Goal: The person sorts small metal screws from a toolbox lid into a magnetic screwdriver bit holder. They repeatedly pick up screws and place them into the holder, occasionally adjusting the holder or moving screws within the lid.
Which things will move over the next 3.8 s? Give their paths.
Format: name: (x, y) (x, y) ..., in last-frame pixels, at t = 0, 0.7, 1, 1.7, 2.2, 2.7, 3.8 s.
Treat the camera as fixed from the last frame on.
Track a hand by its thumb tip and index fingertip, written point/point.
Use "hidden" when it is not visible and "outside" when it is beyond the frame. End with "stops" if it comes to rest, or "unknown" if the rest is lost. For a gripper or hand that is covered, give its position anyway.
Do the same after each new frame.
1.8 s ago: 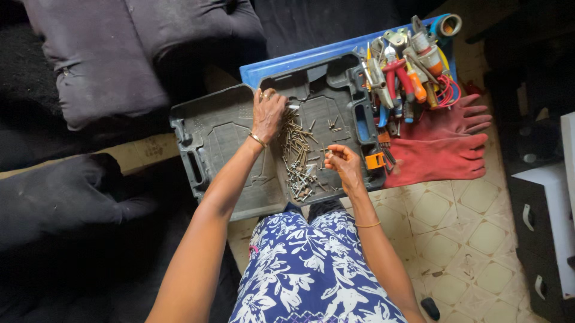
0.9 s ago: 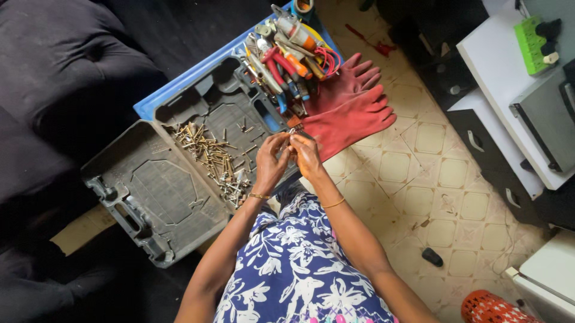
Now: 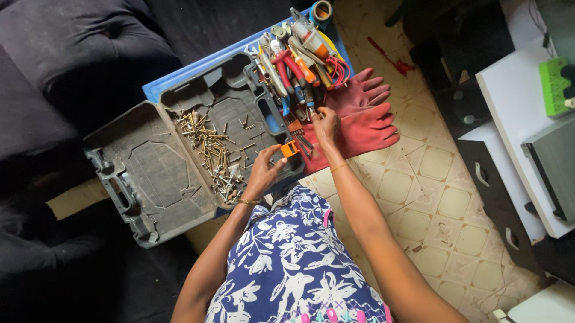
left hand: (285, 161)/(279, 146) (283, 160)/(276, 146) (274, 158)/(268, 146) (223, 176)/(221, 161) (218, 180)/(219, 164) (220, 178)/(222, 167) (221, 176)/(223, 171)
right hand: (313, 113)/(319, 109) (320, 110)/(321, 107) (312, 118)/(317, 111) (291, 143)/(294, 136) (257, 165)/(251, 154) (252, 165)/(249, 160) (247, 179)/(248, 177)

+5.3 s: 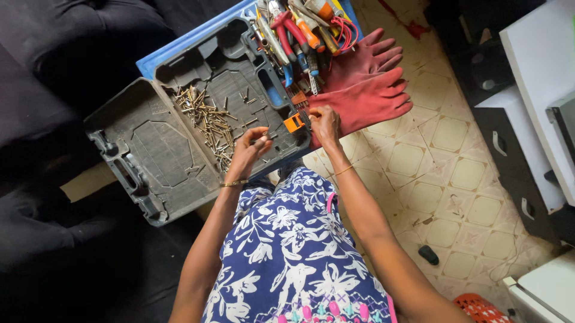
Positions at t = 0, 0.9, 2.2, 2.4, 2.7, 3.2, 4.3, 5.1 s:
left hand: (266, 138)/(267, 130) (282, 134)/(280, 127) (224, 151)/(221, 144) (226, 151)/(222, 143) (231, 152)/(226, 142) (226, 160)/(230, 147) (253, 167)/(250, 160) (244, 164)/(243, 158)
right hand: (311, 116)/(312, 111) (319, 113)/(322, 106) (315, 88)/(317, 85) (316, 91)/(321, 83) (314, 92)/(319, 83) (243, 168)/(246, 158) (259, 158)/(257, 155) (253, 161)/(252, 156)

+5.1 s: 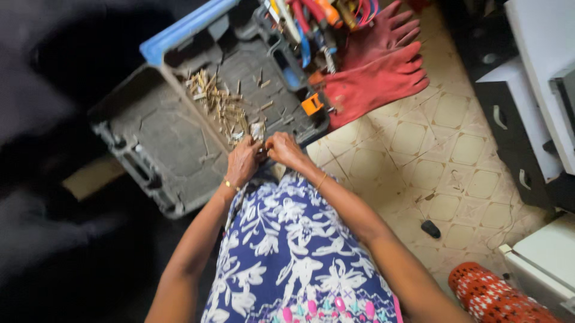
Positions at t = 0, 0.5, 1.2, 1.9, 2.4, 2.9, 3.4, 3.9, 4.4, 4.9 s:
long metal screw: (265, 147) (270, 146) (329, 80) (330, 81) (328, 81) hidden hidden hidden hidden hidden
brass screw: hidden hidden hidden hidden hidden hidden hidden (257, 116) (266, 122) (280, 121)
left hand: (264, 155)/(262, 149) (270, 149)/(267, 143) (299, 120)/(293, 107) (288, 121)/(281, 111) (257, 124)/(250, 115) (249, 132)/(243, 119) (255, 121)/(246, 113) (255, 118)/(249, 111) (263, 120)/(261, 116) (277, 116)/(275, 112)
right hand: (271, 151)/(269, 146) (272, 149)/(274, 144) (329, 78)/(334, 72) (331, 80)/(335, 76) (330, 81)/(334, 79) (285, 104)/(289, 99) (269, 111)/(269, 106) (270, 108)/(272, 106) (269, 128)/(269, 123) (284, 127)/(286, 121)

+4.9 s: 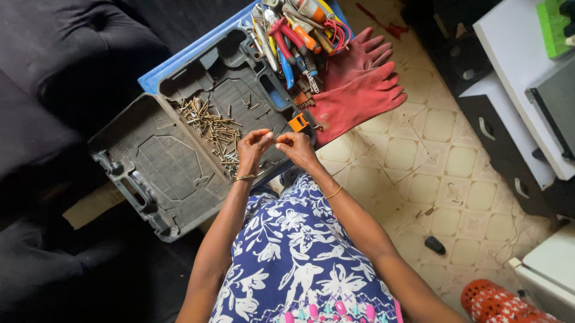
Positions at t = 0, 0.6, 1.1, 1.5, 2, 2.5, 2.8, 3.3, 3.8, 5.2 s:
brass screw: (273, 140) (324, 118) (325, 115) (324, 118) (320, 119) hidden hidden hidden hidden hidden
handful of brass screws: hidden hidden hidden hidden hidden hidden hidden (228, 139) (231, 141) (243, 149)
left hand: (269, 135)/(268, 132) (280, 143)/(274, 135) (284, 143)/(278, 134) (282, 144)/(276, 136) (253, 142)/(248, 138) (237, 149)/(230, 145) (242, 145)/(229, 136) (233, 142)/(227, 138) (231, 142)/(228, 137) (241, 143)/(240, 133)
right hand: (277, 145)/(279, 139) (326, 113)/(328, 113) (325, 115)/(329, 112) (326, 116)/(329, 114) (324, 115)/(326, 114) (308, 116)/(310, 115) (270, 143)/(271, 141) (271, 146)/(274, 143) (273, 145)/(275, 143) (266, 125)/(269, 124)

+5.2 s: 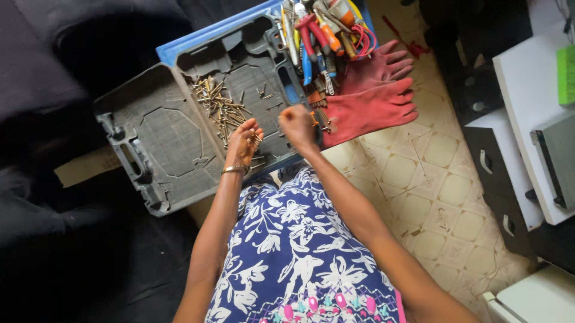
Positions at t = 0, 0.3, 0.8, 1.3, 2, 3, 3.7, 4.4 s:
brass screw: (281, 133) (329, 122) (330, 120) (326, 121) hidden hidden hidden hidden
handful of brass screws: (253, 137) (270, 131) (277, 132) (281, 129) (302, 124) (303, 128) (304, 126) (314, 132)
left hand: (253, 131)/(253, 121) (268, 130)/(269, 118) (278, 129)/(276, 119) (282, 127)/(282, 117) (304, 123)/(307, 113) (303, 134)/(305, 119) (306, 131)/(308, 115) (315, 142)/(317, 121)
right hand: (282, 118)/(285, 117) (333, 118)/(337, 120) (332, 118)/(334, 117) (331, 120)/(332, 117) (314, 132)/(315, 126) (333, 122)/(333, 119) (330, 122)/(331, 117) (325, 136)/(325, 130)

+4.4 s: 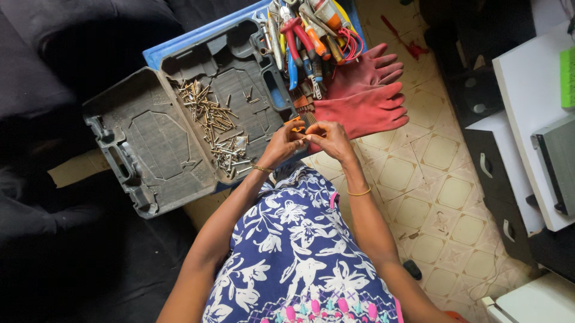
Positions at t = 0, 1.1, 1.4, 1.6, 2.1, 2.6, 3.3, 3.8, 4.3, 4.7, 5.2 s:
handful of brass screws: (299, 134) (293, 134) (294, 134) (293, 134) (305, 135) (322, 124) (317, 122) (314, 115) stops
left hand: (300, 144)/(303, 123) (292, 142)/(298, 131) (293, 142)/(298, 130) (294, 141)/(299, 130) (304, 140)/(304, 122) (296, 138)/(294, 123) (290, 137)/(289, 123) (278, 136)/(275, 124) (221, 132)/(217, 123) (196, 117)/(192, 108) (195, 115)/(192, 105)
right hand: (309, 138)/(309, 132) (319, 124)/(319, 122) (318, 126)/(319, 123) (319, 124)/(322, 119) (316, 138)/(315, 133) (324, 123)/(328, 121) (314, 124)/(321, 120) (318, 117)/(325, 112) (253, 122)/(256, 116) (225, 118)/(225, 110) (222, 109)/(219, 99)

